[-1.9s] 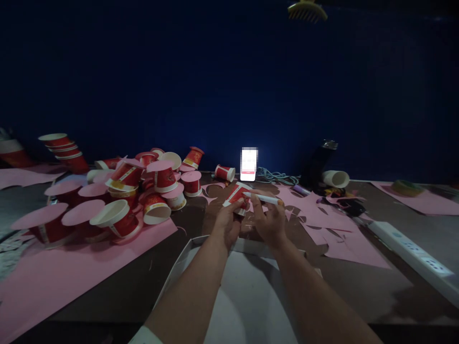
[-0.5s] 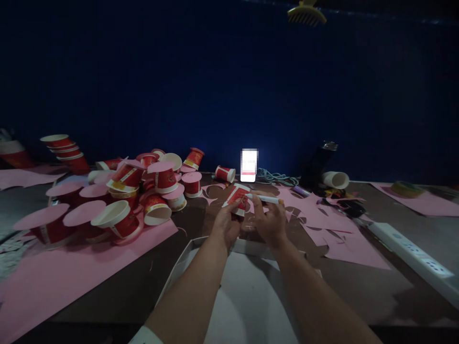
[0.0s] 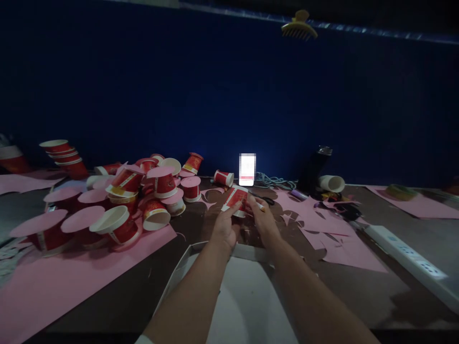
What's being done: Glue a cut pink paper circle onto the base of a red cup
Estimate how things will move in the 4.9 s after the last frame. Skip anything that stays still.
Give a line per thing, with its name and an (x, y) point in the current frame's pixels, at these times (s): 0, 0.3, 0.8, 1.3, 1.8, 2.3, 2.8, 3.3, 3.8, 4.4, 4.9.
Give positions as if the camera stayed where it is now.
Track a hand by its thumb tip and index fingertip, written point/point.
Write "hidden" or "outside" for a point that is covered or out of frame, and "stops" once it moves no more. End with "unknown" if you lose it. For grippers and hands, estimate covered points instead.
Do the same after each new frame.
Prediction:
red paper cup: (235, 202) (237, 198) (249, 193) (249, 193) (239, 188) (246, 191) (239, 191) stops
white glue pen with orange end: (259, 205) (254, 205) (266, 202) (266, 201) (267, 201) (264, 203) (270, 206) (263, 206) stops
right hand: (251, 197)/(251, 198) (247, 199)/(244, 198) (258, 194)/(254, 192) (259, 196)/(256, 189) (261, 195)/(263, 191) (257, 195)/(257, 193) (256, 203)/(253, 195) (253, 204)/(247, 198) stops

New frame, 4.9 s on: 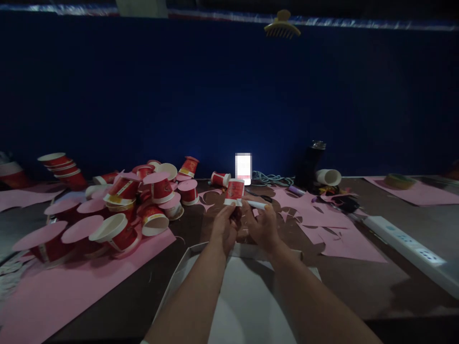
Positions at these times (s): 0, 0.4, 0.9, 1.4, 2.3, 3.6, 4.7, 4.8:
white glue pen with orange end: (256, 204) (258, 204) (258, 204) (258, 204) (257, 204) (271, 200) (269, 201) (265, 205)
right hand: (244, 204)/(241, 199) (246, 204)/(243, 199) (245, 203)/(243, 199) (245, 203)/(243, 201) (245, 203)/(243, 201) (264, 193)/(260, 187) (259, 198)/(256, 189) (252, 201)/(247, 195)

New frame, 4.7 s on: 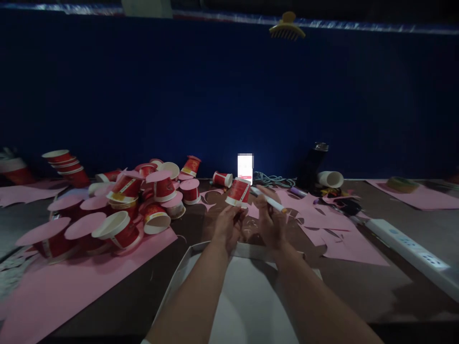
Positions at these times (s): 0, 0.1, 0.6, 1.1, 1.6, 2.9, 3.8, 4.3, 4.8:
white glue pen with orange end: (272, 202) (267, 206) (262, 206) (261, 206) (267, 204) (260, 203) stops
right hand: (262, 198)/(258, 189) (255, 201)/(249, 195) (249, 203)/(245, 198) (247, 204)/(244, 199) (252, 202)/(247, 198) (249, 203)/(244, 200) stops

